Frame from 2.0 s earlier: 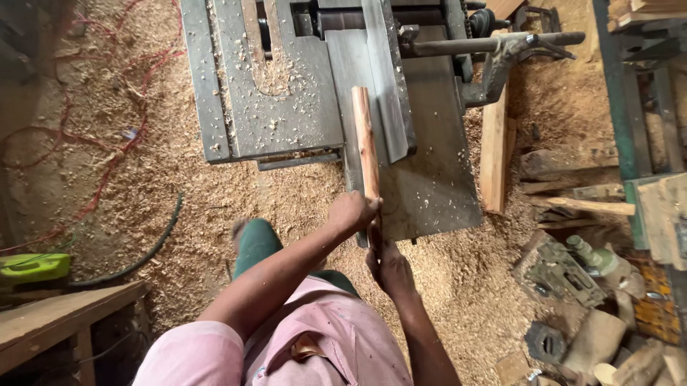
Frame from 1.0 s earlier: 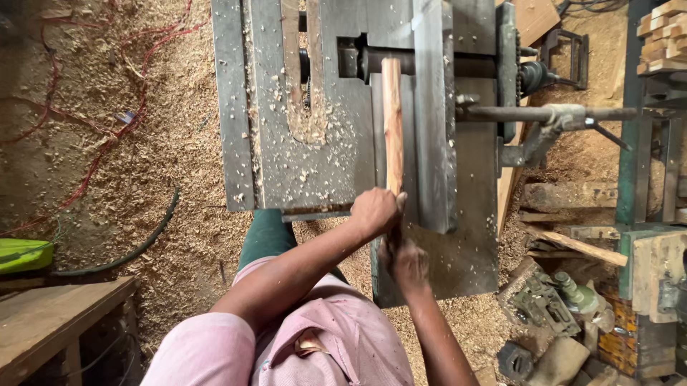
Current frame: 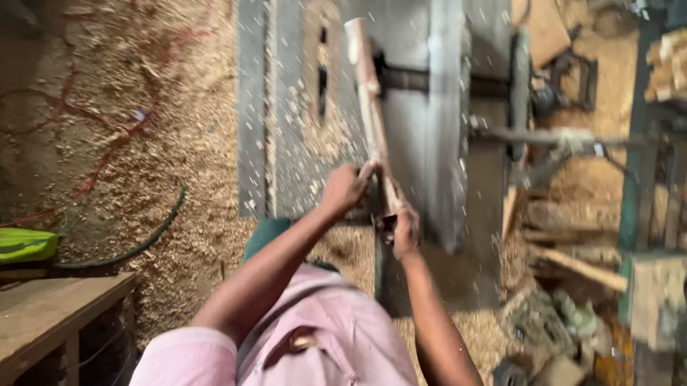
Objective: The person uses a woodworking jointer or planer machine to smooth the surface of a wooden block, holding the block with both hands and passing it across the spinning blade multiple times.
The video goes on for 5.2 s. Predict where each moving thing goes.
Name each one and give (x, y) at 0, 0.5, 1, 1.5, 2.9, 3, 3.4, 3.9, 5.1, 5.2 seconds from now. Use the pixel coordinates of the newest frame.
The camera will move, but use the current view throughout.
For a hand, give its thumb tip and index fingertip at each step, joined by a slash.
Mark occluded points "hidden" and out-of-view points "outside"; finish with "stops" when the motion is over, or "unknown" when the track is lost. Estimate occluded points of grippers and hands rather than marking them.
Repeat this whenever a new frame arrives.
long narrow wooden block: (372, 120) (399, 206) (401, 182) (405, 116) (391, 191) (392, 189) (396, 141) (404, 52) (395, 158) (396, 145)
left hand: (373, 162)/(365, 188) (411, 245)/(399, 251) (411, 229)/(389, 238) (407, 166)/(392, 180) (404, 235)/(393, 245) (410, 235)/(395, 243) (410, 189)/(391, 202) (367, 161)/(351, 178) (403, 200)/(389, 169) (401, 177)/(396, 154)
right hand: (399, 210)/(395, 196) (387, 286)/(405, 262) (391, 267)/(405, 245) (394, 206)/(401, 190) (386, 275)/(399, 254) (390, 269)/(402, 246) (393, 226)/(402, 206) (393, 147)/(411, 113) (388, 241)/(407, 215) (388, 231)/(405, 200)

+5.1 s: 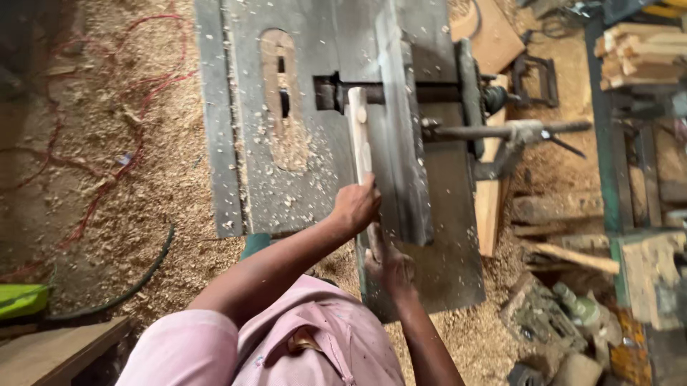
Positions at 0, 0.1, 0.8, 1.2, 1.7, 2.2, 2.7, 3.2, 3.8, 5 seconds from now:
long narrow wooden block: (365, 174) (364, 162) (358, 91) (338, 68) (363, 203) (365, 177) (358, 103) (338, 111) (368, 198) (329, 94)
left hand: (378, 213)/(362, 185) (373, 190)/(366, 170) (318, 198)/(324, 176) (316, 183)/(313, 182) (382, 250)/(361, 261) (382, 215)/(365, 235) (366, 163)/(351, 186) (318, 195)/(313, 211) (384, 230)/(368, 249) (331, 168)/(323, 189)
right hand: (369, 254)/(382, 225) (368, 243)/(378, 211) (362, 174)/(372, 146) (347, 139)/(350, 120) (369, 289)/(380, 271) (378, 258)/(383, 234) (367, 179)/(376, 152) (362, 170)/(355, 186) (377, 281)/(390, 255) (350, 172)/(349, 140)

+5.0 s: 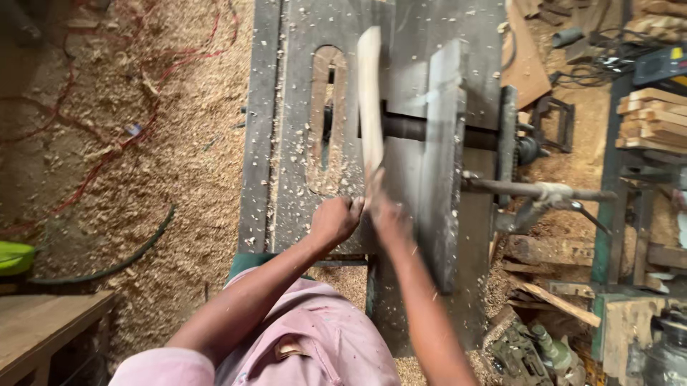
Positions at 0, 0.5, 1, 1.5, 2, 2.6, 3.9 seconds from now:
long narrow wooden block: (371, 122) (388, 233) (398, 160) (393, 83) (384, 237) (397, 179) (388, 225)
left hand: (361, 200)/(348, 218) (398, 271)/(381, 286) (410, 196)/(389, 207) (352, 205)/(343, 214) (395, 272)/(377, 277) (408, 210)/(391, 214) (399, 273)/(384, 284)
right hand: (376, 203)/(382, 173) (382, 312)/(389, 305) (388, 242)/(401, 213) (381, 157)/(398, 124) (376, 322)/(391, 299) (389, 265)/(405, 232) (378, 309)/(390, 295)

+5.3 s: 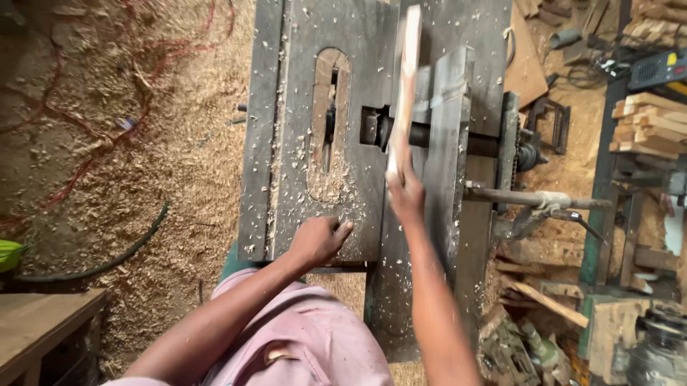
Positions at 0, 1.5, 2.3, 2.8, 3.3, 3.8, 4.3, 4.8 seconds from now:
long narrow wooden block: (406, 96) (396, 168) (371, 198) (384, 228) (386, 219) (394, 161) (403, 75) (385, 242)
left hand: (353, 222)/(335, 232) (402, 211)/(397, 203) (384, 239)/(366, 247) (390, 270)/(376, 285) (394, 263)/(382, 273) (400, 198)/(381, 210) (349, 224)/(334, 228) (378, 285)/(387, 252)
right hand: (388, 170)/(407, 146) (378, 249)/(398, 224) (377, 273)/(366, 262) (366, 315)/(377, 299) (369, 294)/(381, 290) (381, 235)/(400, 213) (384, 155)/(403, 129) (365, 322)/(382, 303)

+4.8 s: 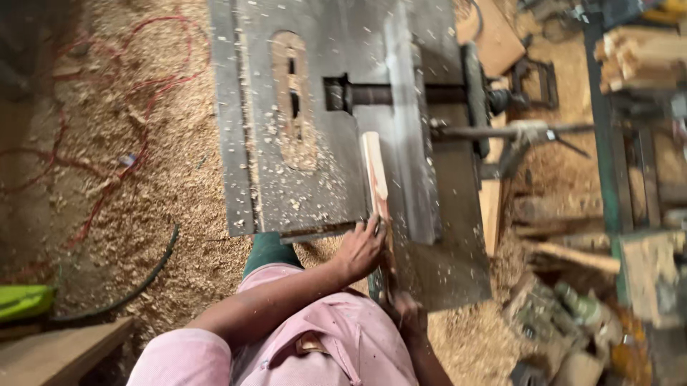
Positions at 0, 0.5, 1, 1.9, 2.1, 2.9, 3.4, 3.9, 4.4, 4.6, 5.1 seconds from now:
long narrow wooden block: (381, 212) (368, 170) (366, 107) (365, 202) (370, 204) (367, 126) (361, 52) (377, 218) (372, 158) (370, 139) (367, 81)
left hand: (380, 252)/(383, 219) (376, 195)/(372, 178) (368, 159)/(368, 141) (381, 235)/(371, 251) (385, 235)/(376, 250) (384, 170)/(369, 190) (346, 166)/(335, 179) (375, 233)/(377, 207) (376, 172)/(370, 165) (375, 158)/(367, 152) (375, 103)/(368, 98)
right hand: (379, 297)/(392, 275) (365, 247)/(380, 216) (362, 181)/(375, 148) (369, 281)/(383, 256) (373, 279)/(386, 252) (369, 210)/(377, 206) (358, 124)/(366, 98) (381, 295)/(392, 278) (373, 239)/(381, 208) (371, 224)/(382, 191) (363, 172)/(377, 137)

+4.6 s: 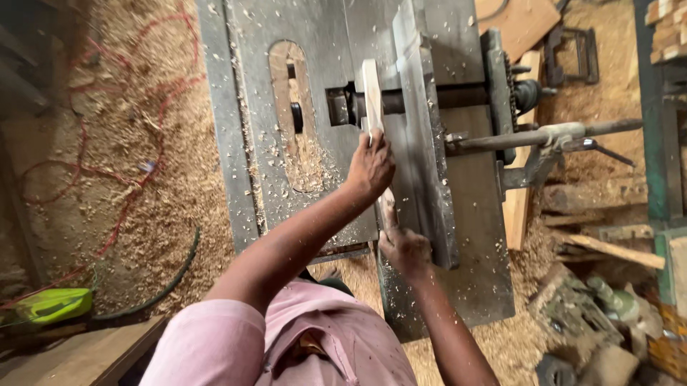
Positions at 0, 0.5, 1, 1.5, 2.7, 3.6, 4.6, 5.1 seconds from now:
long narrow wooden block: (379, 148) (374, 84) (345, 150) (388, 217) (370, 93) (384, 220) (380, 163) (363, 63)
left hand: (386, 168)/(377, 161) (383, 107)/(376, 101) (365, 191)/(354, 190) (397, 248)/(386, 235) (372, 124)/(363, 126) (401, 265)/(389, 263) (388, 192)/(380, 165) (335, 188)/(328, 168)
right hand: (383, 238)/(394, 205) (373, 183)/(386, 147) (364, 222)/(368, 196) (395, 301)/(413, 275) (375, 182)/(390, 151) (399, 301)/(410, 273) (380, 248)/(397, 221) (359, 145)/(366, 139)

